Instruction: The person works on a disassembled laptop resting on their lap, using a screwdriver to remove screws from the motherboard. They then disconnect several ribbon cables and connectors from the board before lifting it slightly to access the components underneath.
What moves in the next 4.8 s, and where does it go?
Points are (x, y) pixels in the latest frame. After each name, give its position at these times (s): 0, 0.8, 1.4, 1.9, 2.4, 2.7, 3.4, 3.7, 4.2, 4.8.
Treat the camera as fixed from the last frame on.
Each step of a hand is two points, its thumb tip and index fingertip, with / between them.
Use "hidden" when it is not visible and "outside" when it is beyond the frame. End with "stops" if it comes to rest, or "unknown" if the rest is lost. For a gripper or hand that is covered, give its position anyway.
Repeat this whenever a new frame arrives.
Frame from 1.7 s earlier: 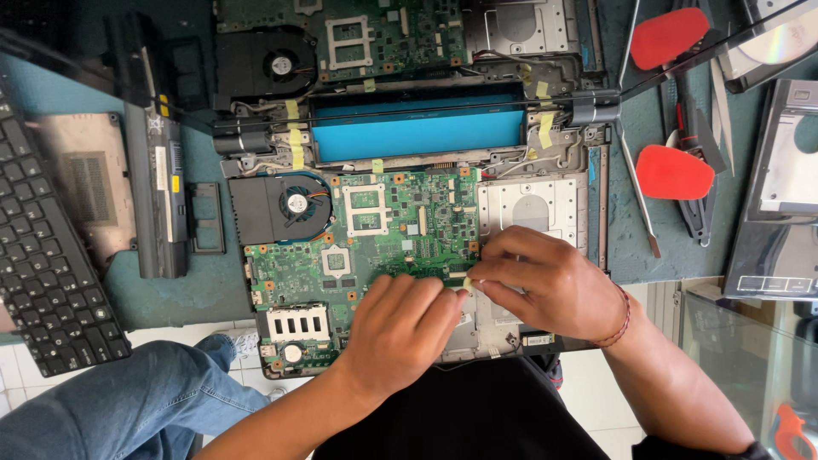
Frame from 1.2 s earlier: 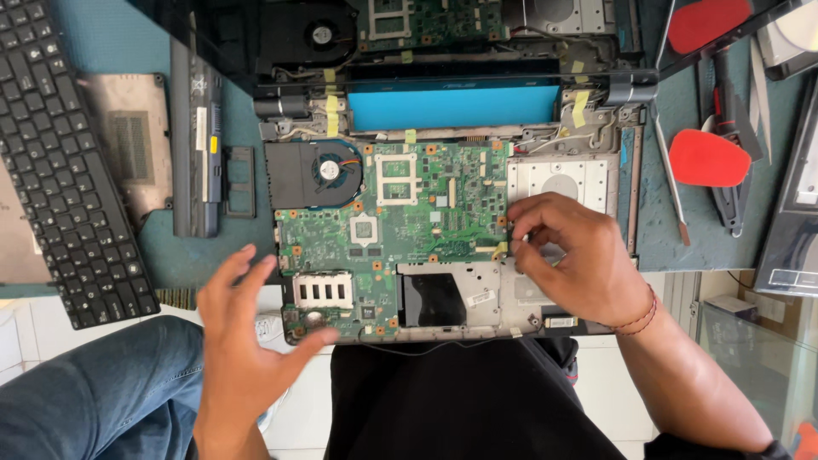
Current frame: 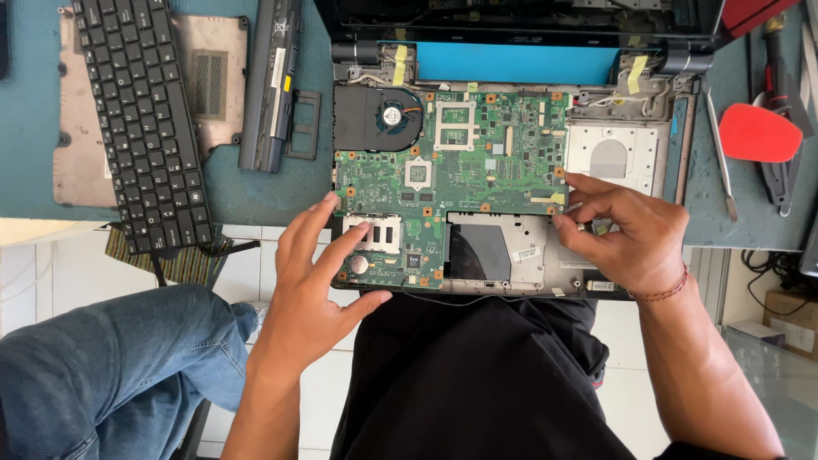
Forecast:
left hand: (388, 292)/(367, 229) (391, 285)/(369, 266) (393, 285)/(381, 269) (396, 284)/(374, 282) (392, 276)/(375, 264) (393, 278)/(379, 270) (388, 290)/(366, 266) (370, 261)/(370, 261) (367, 259)/(374, 266) (383, 300)/(371, 279)
right hand: (555, 211)/(580, 220) (561, 209)/(587, 223) (561, 212)/(587, 217) (556, 212)/(591, 220) (555, 208)/(589, 227) (560, 210)/(593, 227) (569, 206)/(597, 220) (581, 201)/(599, 179) (583, 199)/(592, 172) (585, 187)/(586, 164)

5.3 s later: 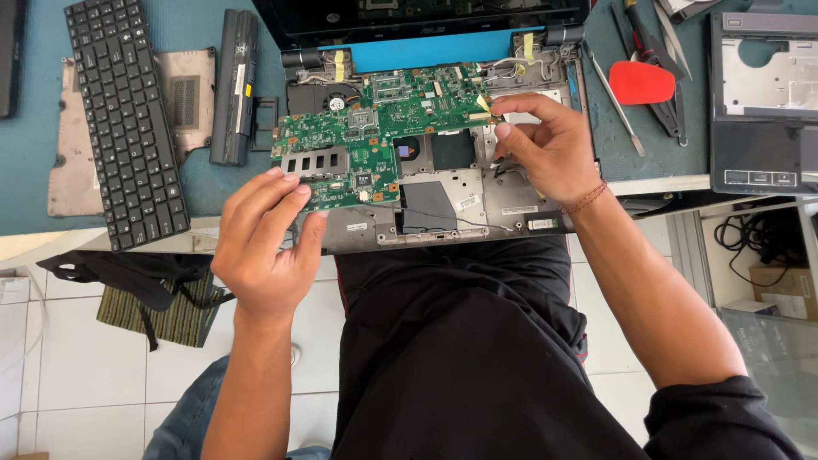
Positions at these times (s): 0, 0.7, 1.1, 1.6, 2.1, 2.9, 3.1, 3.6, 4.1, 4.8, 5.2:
green laptop motherboard: (382, 126) (380, 141) (381, 142) (379, 145) (381, 141) (389, 145) (390, 145) (391, 139) (393, 140) (391, 143) (392, 147)
left hand: (325, 203)/(309, 190) (333, 232)/(289, 188) (344, 244)/(282, 165) (348, 243)/(296, 177) (333, 219)/(305, 184) (441, 116)/(420, 65) (442, 117)/(419, 75) stops
right hand: (502, 124)/(496, 108) (481, 159)/(481, 139) (481, 159)/(483, 142) (479, 164)/(481, 144) (469, 154)/(476, 134) (484, 145)/(481, 137) (488, 146)/(485, 143) (490, 153)/(486, 142) (497, 156)/(497, 151) (491, 160)/(483, 133) (479, 122)/(479, 113)

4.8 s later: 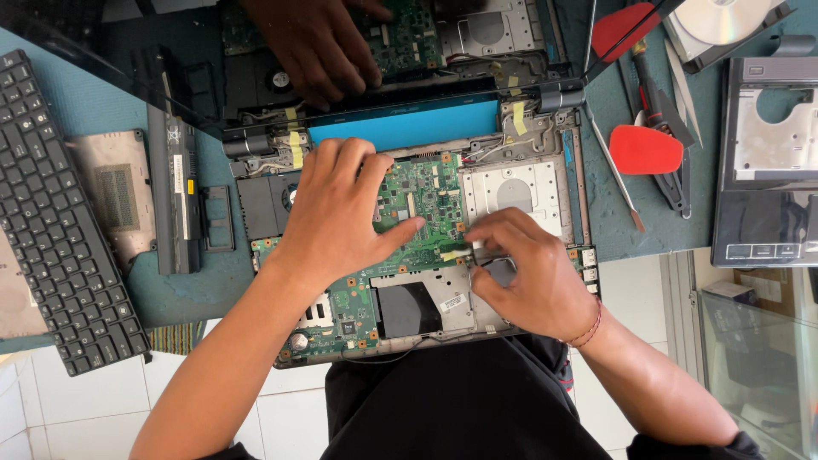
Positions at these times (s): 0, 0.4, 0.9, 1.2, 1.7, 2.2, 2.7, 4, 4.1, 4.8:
left hand: (418, 222)/(388, 167) (420, 224)/(388, 165) (419, 223)/(391, 165) (420, 218)/(392, 164) (391, 279)/(391, 165) (337, 367)/(327, 316) (322, 370)/(313, 356) (324, 381)/(279, 380) (324, 382)/(276, 380) (315, 387)/(269, 376)
right hand: (476, 270)/(466, 238) (462, 215)/(461, 199) (462, 217)/(456, 178) (463, 213)/(453, 178) (457, 217)/(457, 183) (458, 215)/(455, 183) (461, 213)/(454, 183) (444, 283)/(442, 200) (443, 282)/(441, 199) (440, 278)/(442, 196)

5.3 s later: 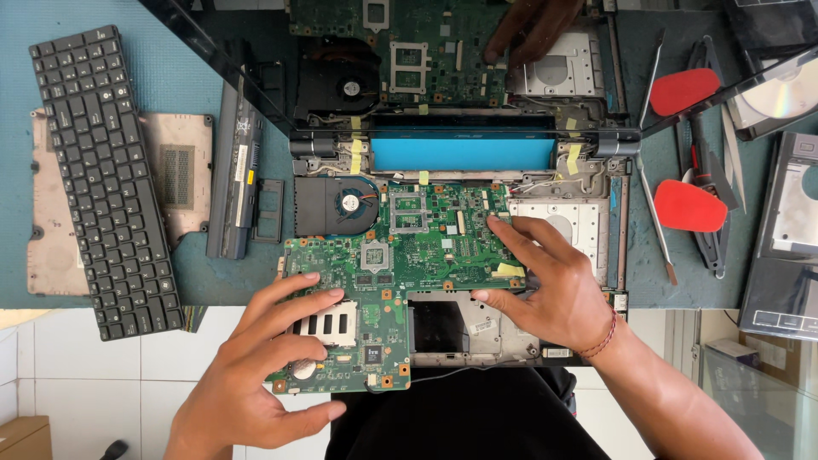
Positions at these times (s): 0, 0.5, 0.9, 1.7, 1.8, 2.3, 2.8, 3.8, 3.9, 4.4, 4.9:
left hand: (344, 402)/(324, 365) (284, 312)/(287, 336) (449, 305)/(393, 220) (381, 195)/(370, 167) (359, 164)/(347, 143) (378, 154)/(360, 129) (420, 211)/(388, 172) (329, 357)/(296, 269) (278, 355)/(268, 282) (288, 400)/(278, 303) (328, 354)/(288, 303)
right hand: (476, 298)/(492, 220) (482, 293)/(500, 216) (481, 290)/(499, 214) (492, 282)/(505, 224) (490, 279)/(504, 220) (482, 275)/(498, 217) (477, 278)/(496, 222) (476, 294)/(499, 226) (475, 295)/(500, 227) (470, 297)/(492, 231) (464, 300)/(487, 236)

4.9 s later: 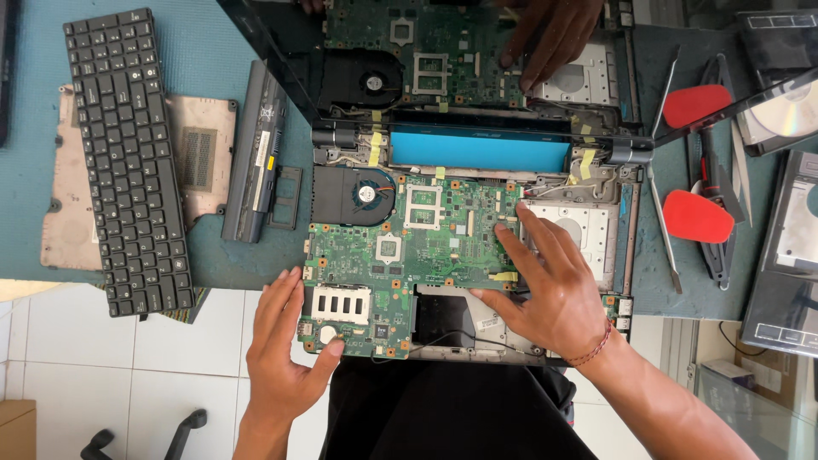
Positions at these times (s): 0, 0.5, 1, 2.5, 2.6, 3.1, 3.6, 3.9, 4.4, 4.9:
green laptop motherboard: (412, 257) (413, 255) (414, 256) (409, 279) (413, 291) (421, 297) stops
left hand: (336, 338)/(300, 285) (338, 334)/(307, 289) (353, 352)/(313, 294) (314, 386)/(285, 321) (320, 397)/(289, 333) (317, 401)/(300, 354) (320, 387)/(291, 383) (321, 361)/(296, 366) (321, 326)/(309, 338) (436, 267)/(427, 231)
right hand: (473, 292)/(499, 229) (475, 293)/(500, 230) (476, 291)/(498, 229) (491, 323)/(512, 252) (498, 314)/(515, 260) (505, 293)/(516, 256) (518, 234)/(520, 205) (495, 238)/(506, 209) stops

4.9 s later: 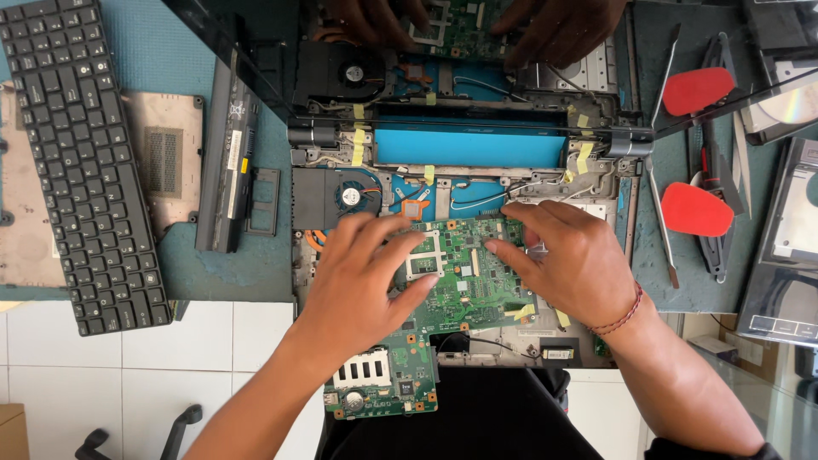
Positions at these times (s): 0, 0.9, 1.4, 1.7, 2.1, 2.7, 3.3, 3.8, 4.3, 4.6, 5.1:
left hand: (432, 278)/(421, 240) (374, 315)/(352, 283) (374, 305)/(332, 304) (366, 301)/(328, 305) (370, 315)/(318, 317) (368, 306)/(312, 313) (374, 298)/(336, 302) (380, 299)/(356, 290) (381, 299)/(358, 289) (382, 296)/(363, 287) (383, 296)/(369, 283)
right hand: (492, 246)/(504, 210) (505, 249)/(514, 213) (510, 248)/(518, 213) (511, 249)/(518, 211) (512, 248)/(515, 212) (512, 248)/(515, 212) (507, 240)/(521, 210) (424, 197)/(412, 194) (411, 205)/(424, 204) (525, 199)/(520, 176) (558, 231)/(549, 206)

